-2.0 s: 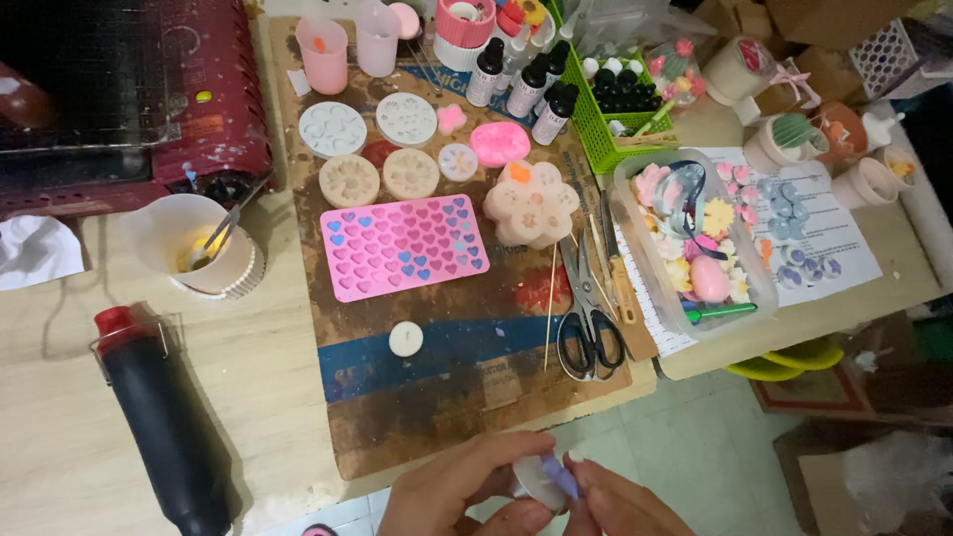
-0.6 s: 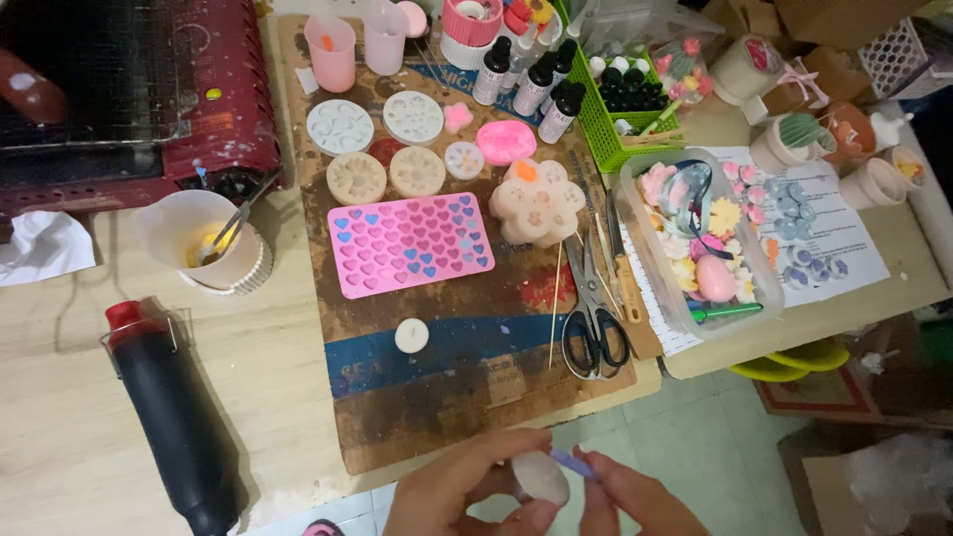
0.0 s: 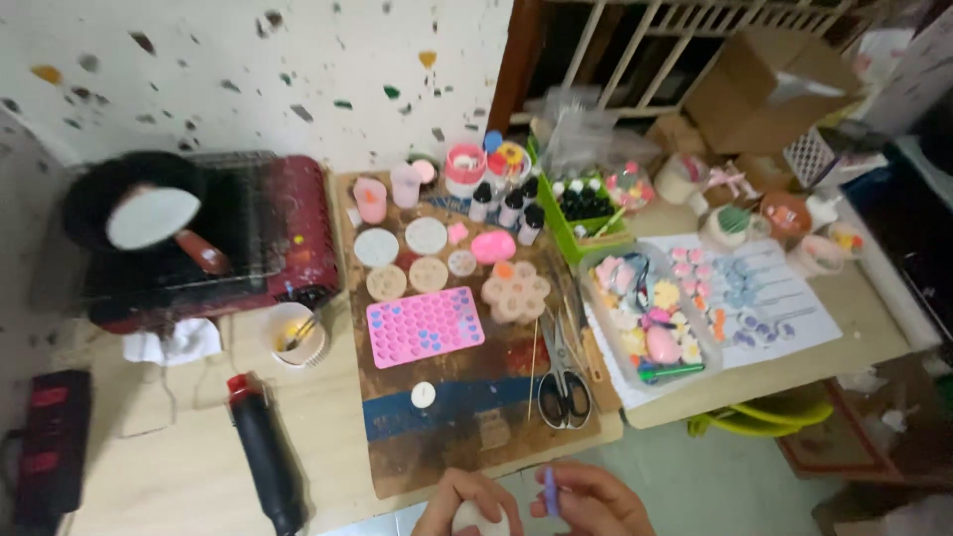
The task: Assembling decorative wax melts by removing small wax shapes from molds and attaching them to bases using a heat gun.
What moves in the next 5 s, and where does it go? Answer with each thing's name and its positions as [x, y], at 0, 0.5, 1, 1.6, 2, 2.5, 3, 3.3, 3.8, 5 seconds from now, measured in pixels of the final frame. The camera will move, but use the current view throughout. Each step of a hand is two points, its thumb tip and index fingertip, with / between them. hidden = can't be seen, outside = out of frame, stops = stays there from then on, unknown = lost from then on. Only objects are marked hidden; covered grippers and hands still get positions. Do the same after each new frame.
white tealight candle: [479, 520] [458, 528] [398, 388] [439, 299] [446, 304] [440, 331] [465, 383] [441, 406] hidden [434, 413]
purple wax flower: [549, 491] [537, 489] [496, 391] [494, 345] stops
left hand: [475, 527]/[488, 509] outside/[455, 486] [307, 318]/[401, 350] [326, 249]/[433, 253] [334, 265]/[440, 259] [361, 271]/[441, 285] [398, 383]/[420, 381] [313, 444]/[311, 436] [389, 382]/[373, 357] [282, 446]/[291, 449]
right hand: [571, 498]/[556, 474] [559, 501]/[549, 470] [499, 388]/[506, 385] [470, 326]/[483, 282] [453, 299]/[459, 271] [426, 353]/[446, 265] [445, 405]/[458, 365] [431, 422]/[441, 380] [430, 383]/[394, 390] [485, 299]/[488, 303]

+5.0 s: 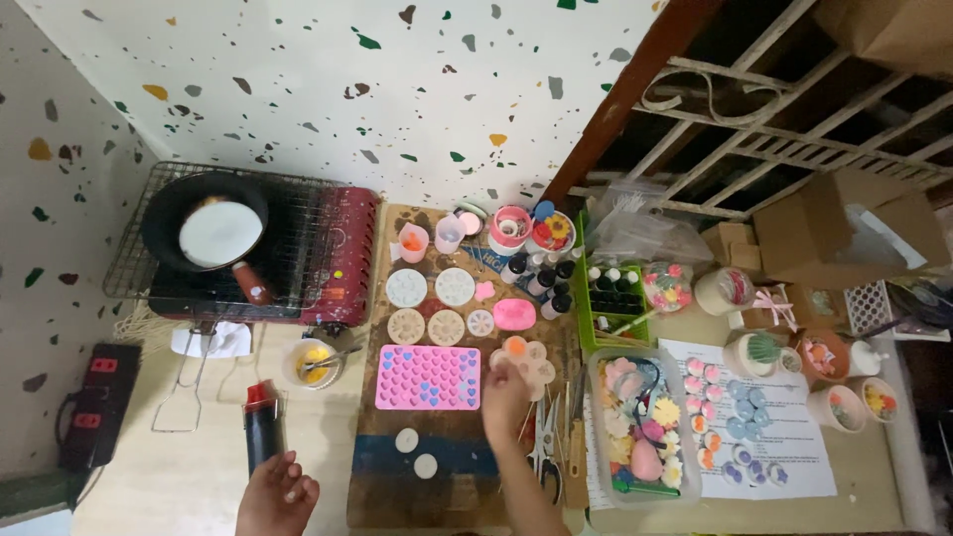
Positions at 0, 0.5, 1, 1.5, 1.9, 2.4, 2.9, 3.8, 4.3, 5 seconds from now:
pink silicone heart mold: [429, 378] [429, 378] [429, 378] [429, 378] [418, 362] [433, 367] [458, 386] [447, 371] [444, 380] [446, 391]
left hand: [284, 456]/[291, 460] [280, 469]/[288, 470] [292, 465]/[300, 465] [288, 469]/[294, 469] [288, 480]/[297, 478] [350, 435]/[355, 425] [438, 333]/[454, 329] [448, 336]/[448, 337] [454, 341]/[450, 337] [439, 335]/[435, 312]
right hand: [495, 369]/[497, 372] [514, 303]/[504, 282] [510, 316]/[508, 290] [465, 387]/[474, 394] [457, 374]/[461, 379] [476, 370]/[472, 362] [510, 356]/[514, 359] [472, 365]/[485, 345] [454, 365]/[467, 339] [490, 370]/[488, 342]

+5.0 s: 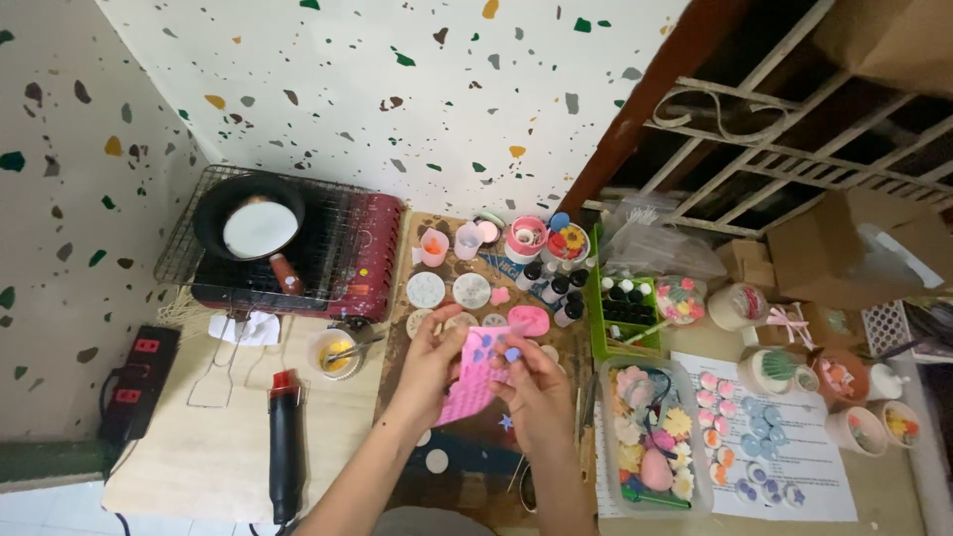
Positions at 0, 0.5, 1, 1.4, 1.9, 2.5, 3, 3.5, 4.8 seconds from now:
pink silicone heart mold: [474, 375] [478, 365] [483, 354] [478, 355] [476, 352] [470, 358] [467, 344] [457, 369] [446, 376]
bunch of small purple wax hearts: [512, 354] [505, 358] [497, 362] [491, 365] [508, 395] [505, 387] [503, 381] hidden hidden
left hand: [467, 330]/[463, 312] [476, 342]/[445, 293] [476, 343]/[452, 294] [461, 327]/[434, 290] [458, 323]/[435, 294] [469, 333]/[438, 296] [460, 324]/[441, 286] [456, 318]/[434, 290] [507, 365]/[513, 357]
right hand: [512, 365]/[512, 340] [507, 353]/[494, 372] [492, 342]/[483, 364] [493, 369]/[480, 362] [509, 364]/[499, 375] [477, 341]/[471, 370] [506, 361]/[492, 372] [479, 335]/[462, 365] [504, 483]/[504, 476]

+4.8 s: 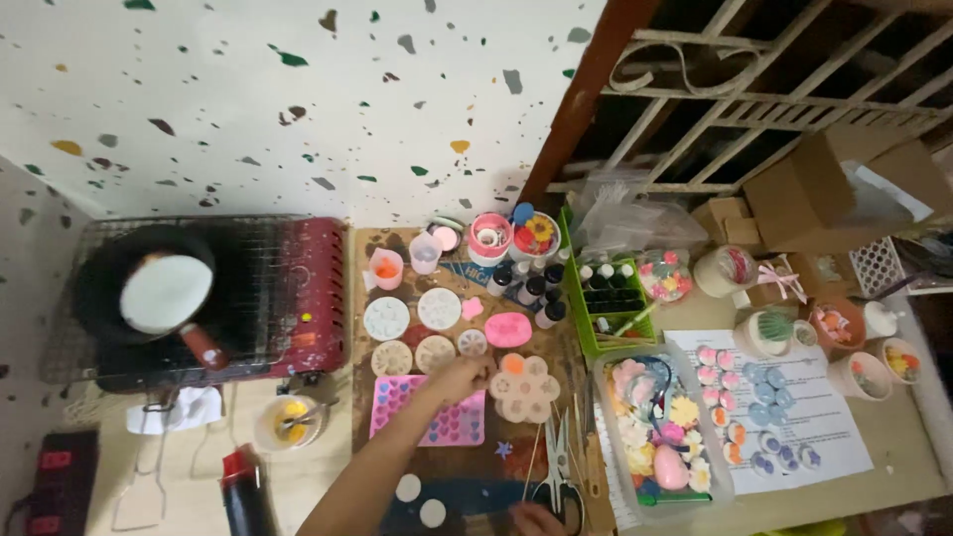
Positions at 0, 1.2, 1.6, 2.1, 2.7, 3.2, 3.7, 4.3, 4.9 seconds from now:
purple wax flower: [503, 450] [503, 450] [503, 450] [503, 450] [503, 450] [503, 450] [503, 450] [496, 449] [539, 388]
bunch of small purple wax hearts: hidden hidden hidden hidden [502, 458] [483, 453] stops
left hand: [486, 385]/[492, 374] [454, 402]/[457, 379] [448, 406]/[454, 385] [449, 397]/[449, 379] [425, 439]/[422, 425] [408, 526]/[417, 515] [417, 515]/[454, 504] outside outside
right hand: [506, 505]/[505, 496] [463, 409]/[471, 373] [465, 417]/[467, 378] [460, 406]/[460, 371] [510, 436]/[493, 437] [516, 438]/[499, 434] [491, 509]/[488, 494] [493, 455]/[499, 442] [546, 387]/[546, 383]

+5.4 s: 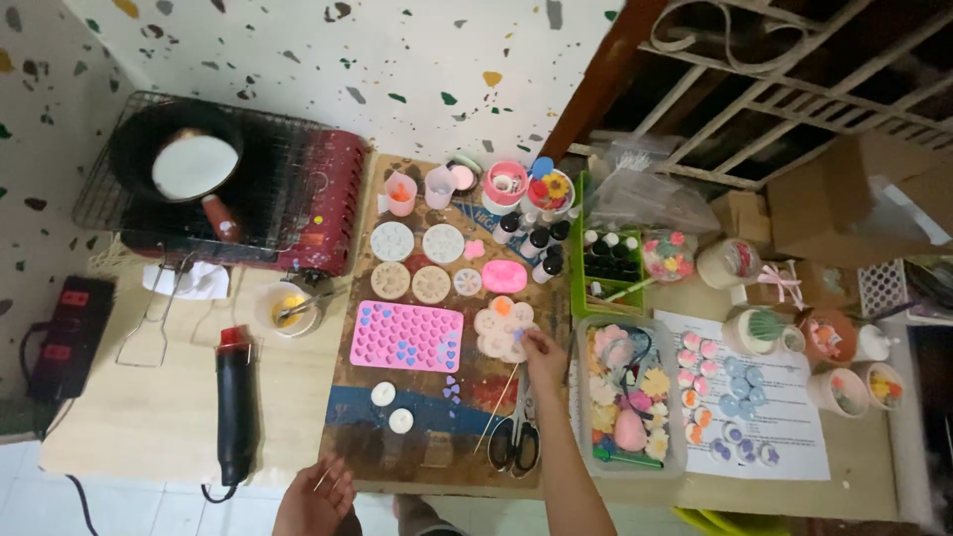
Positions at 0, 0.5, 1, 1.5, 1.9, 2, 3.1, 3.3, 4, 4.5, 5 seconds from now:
small purple wax heart: hidden hidden hidden hidden hidden hidden [402, 411] [394, 413] [407, 411] [403, 412] [427, 397]
small purple wax heart: hidden hidden hidden hidden hidden hidden [456, 381] [457, 379] [506, 398] [534, 378] [483, 350]
left hand: [317, 463]/[331, 455] [336, 449]/[351, 442] [362, 440]/[378, 435] [341, 435]/[358, 426] [336, 452]/[352, 441] [355, 447]/[371, 437] [399, 424]/[405, 404] [392, 424]/[398, 405] [402, 422]/[408, 404] [405, 419]/[410, 403] [421, 414]/[420, 406]
right hand: [524, 335]/[527, 330] [605, 395]/[609, 390] [611, 412]/[613, 414] [492, 399]/[498, 393] [454, 398]/[464, 391] [456, 394]/[460, 386] [455, 388]/[458, 375] [457, 383]/[462, 373] [483, 407]/[520, 390] [536, 394]/[544, 375] [498, 359]/[487, 348]

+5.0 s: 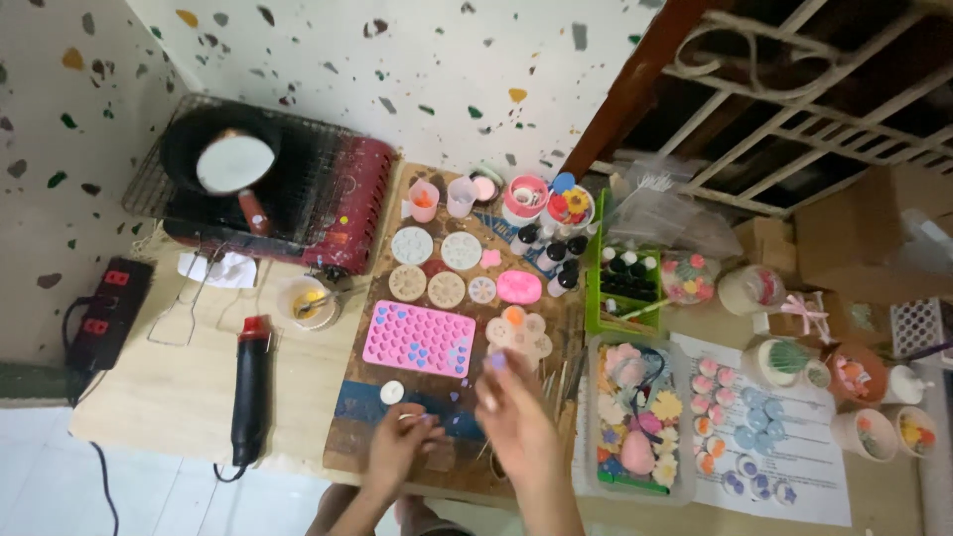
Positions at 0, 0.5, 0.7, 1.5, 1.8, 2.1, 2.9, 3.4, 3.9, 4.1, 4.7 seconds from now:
small purple wax heart: [437, 403] [457, 393] stops
small purple wax heart: [496, 360] [487, 387] hidden hidden hidden hidden hidden hidden hidden hidden hidden
left hand: [430, 420]/[430, 412] [461, 406]/[457, 400] [459, 407]/[449, 399] [416, 398]/[411, 396] [392, 418]/[387, 415] [370, 425]/[368, 420] [355, 444]/[353, 438] [351, 452]/[348, 442] [349, 454]/[341, 437] [352, 451]/[345, 435] [356, 451]/[352, 437]
right hand: [509, 370]/[499, 359] [483, 392]/[492, 384] [483, 376]/[491, 370] [467, 343]/[473, 316] [473, 332]/[472, 318] [474, 330]/[473, 315] [479, 326]/[472, 309] [476, 340]/[468, 314] [494, 349]/[500, 351] [493, 375]/[497, 368] [464, 371]/[475, 374]

